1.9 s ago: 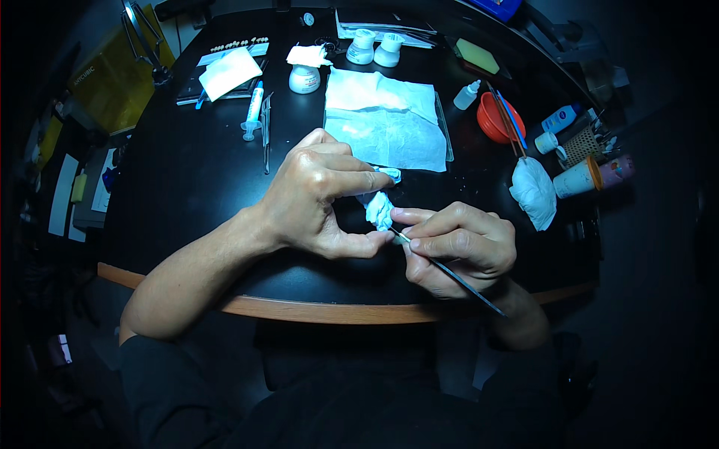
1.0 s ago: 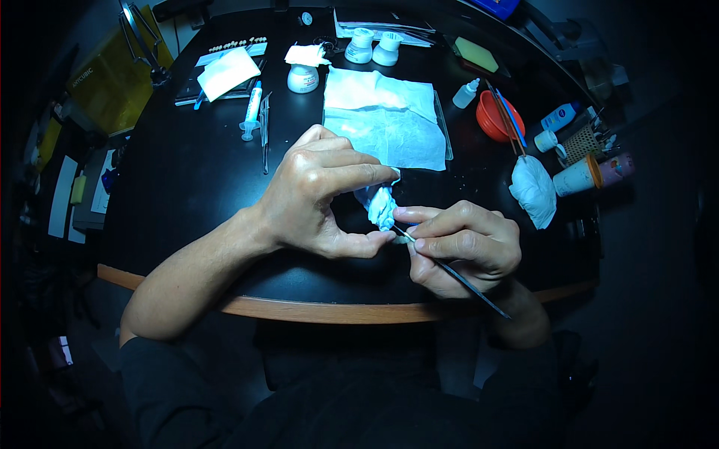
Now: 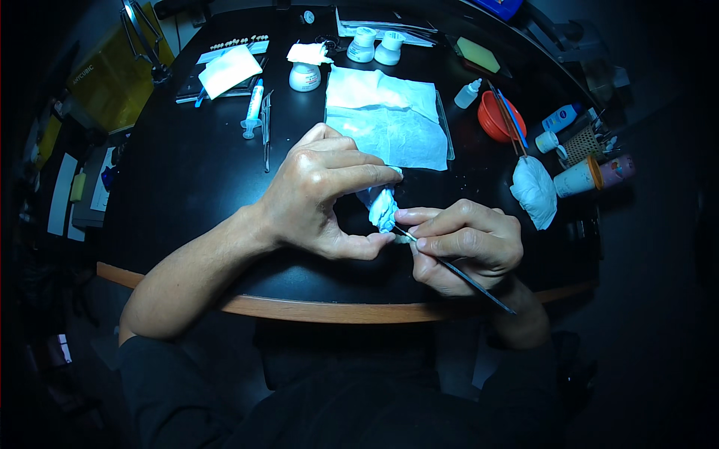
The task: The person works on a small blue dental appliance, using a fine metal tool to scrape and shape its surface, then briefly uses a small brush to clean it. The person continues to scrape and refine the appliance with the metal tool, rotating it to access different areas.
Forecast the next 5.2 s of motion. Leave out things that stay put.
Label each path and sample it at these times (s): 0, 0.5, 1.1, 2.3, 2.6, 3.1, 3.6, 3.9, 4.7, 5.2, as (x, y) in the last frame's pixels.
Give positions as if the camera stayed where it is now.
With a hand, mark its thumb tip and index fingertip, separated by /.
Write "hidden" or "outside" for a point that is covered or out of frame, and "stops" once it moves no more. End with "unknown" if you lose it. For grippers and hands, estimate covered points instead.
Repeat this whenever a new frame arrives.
left hand: (378, 234)/(391, 181) (377, 235)/(388, 184) (378, 236)/(386, 187) (379, 237)/(381, 188) (376, 238)/(378, 190) (379, 236)/(379, 188) (379, 234)/(378, 187) (378, 234)/(377, 186) stops

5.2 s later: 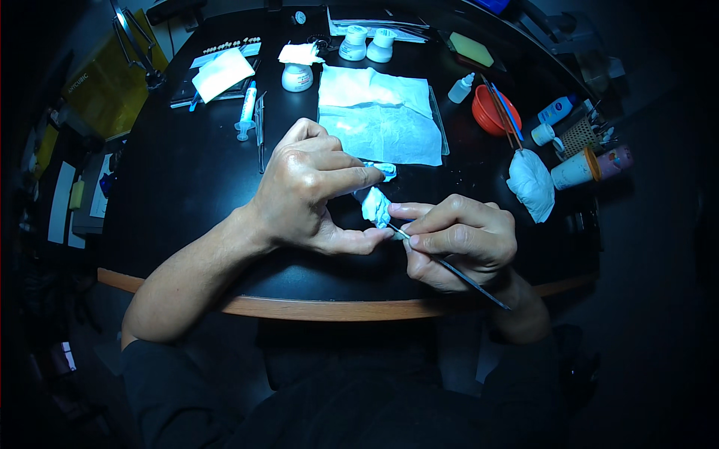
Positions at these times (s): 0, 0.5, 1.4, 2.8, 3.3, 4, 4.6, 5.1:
light blue dental cast with teeth: (374, 205) (373, 206) (377, 193) (381, 210) (389, 201) (384, 200) (386, 205) (392, 200)
thin metal carving tool: (449, 266) (451, 268) (461, 251) (460, 264) (462, 253) (461, 260) (457, 264) (460, 254)
left hand: (376, 232)/(375, 179) (375, 231)/(371, 179) (373, 204)/(393, 163) (372, 240)/(387, 192) (383, 225)/(409, 179) (386, 220)/(411, 168) (380, 219)/(410, 168) (386, 216)/(413, 161)
right hand: (405, 242)/(413, 240) (406, 249)/(409, 240) (423, 224)/(428, 218) (414, 247)/(423, 244) (420, 231)/(430, 226) (418, 229)/(427, 225) (414, 237)/(420, 237) (421, 230)/(427, 225)

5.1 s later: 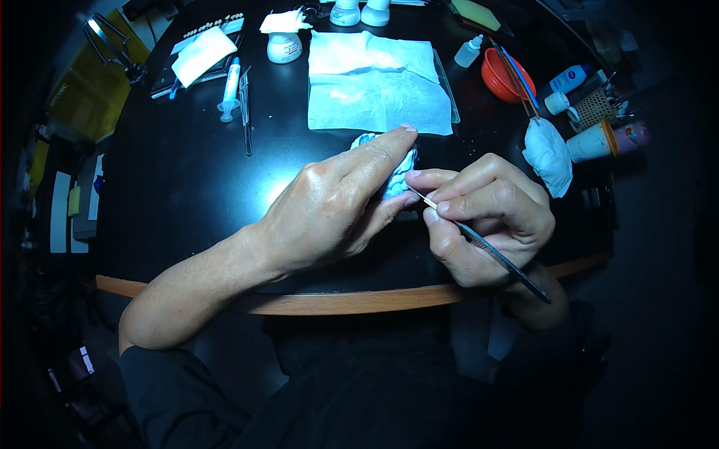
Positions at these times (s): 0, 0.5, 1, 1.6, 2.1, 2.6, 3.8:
left hand: (392, 195)/(421, 132) (391, 198)/(416, 140) stops
right hand: (433, 212)/(440, 208) (423, 223)/(432, 219) (430, 218)/(435, 218) (422, 219)/(431, 221) stops

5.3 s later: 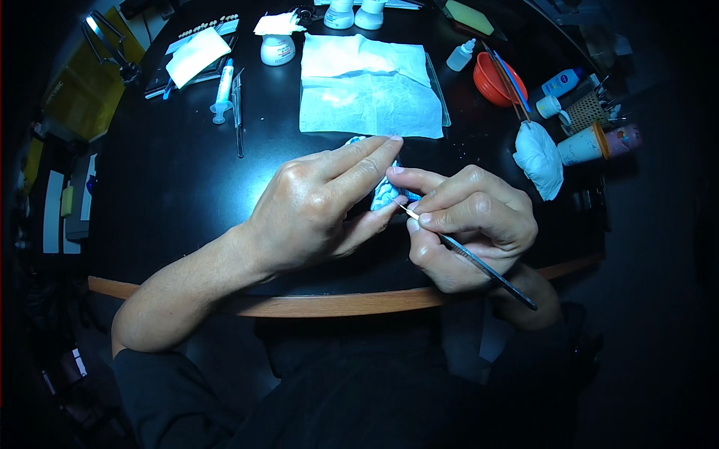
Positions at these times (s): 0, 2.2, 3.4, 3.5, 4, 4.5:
light blue dental cast with teeth: (384, 192) (385, 192) (384, 179) (381, 186) (383, 210) (383, 213)
thin metal carving tool: (469, 255) (469, 254) (448, 270) (461, 258) (482, 238) (480, 239)
left hand: (381, 202)/(407, 146) (379, 202)/(407, 145) (379, 200)/(396, 140) (384, 204)/(400, 146) (379, 228)/(403, 185) (378, 229)/(403, 186)
right hand: (416, 219)/(424, 223) (417, 221)/(423, 224) (407, 243)/(407, 244) (419, 234)/(419, 234) (431, 232)/(431, 230) (427, 238)/(426, 230)

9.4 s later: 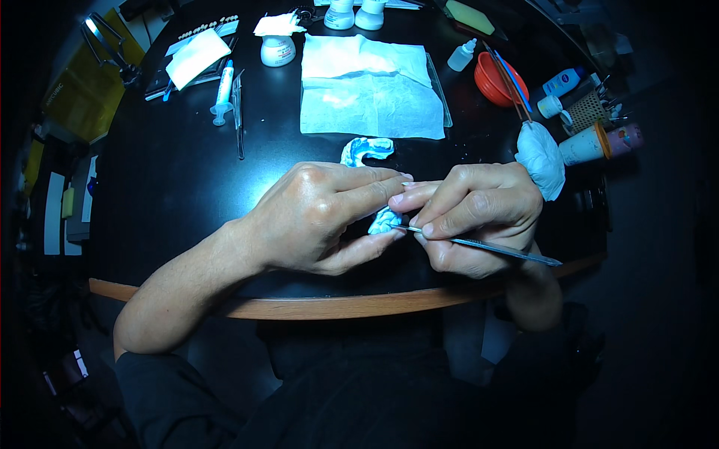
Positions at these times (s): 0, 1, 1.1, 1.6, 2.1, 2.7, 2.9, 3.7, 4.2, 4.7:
light blue dental cast with teeth: (384, 220) (385, 220) (386, 221) (386, 221) (385, 196) stops
thin metal carving tool: (480, 245) (482, 245) (482, 245) (484, 245) (467, 275) (483, 251) (470, 261) stops
left hand: (380, 236)/(407, 189) (381, 236)/(407, 190) (380, 236)/(407, 190) (381, 235)/(408, 189) (375, 222)/(402, 163) (376, 201)/(399, 145) (375, 195)/(396, 140) stops
right hand: (427, 241)/(429, 235) (427, 240)/(430, 235) (427, 239)/(430, 235) (427, 239)/(430, 235) (432, 260)/(437, 261) (437, 224)/(439, 224) (423, 227)/(427, 229) (414, 230)/(421, 228) stops

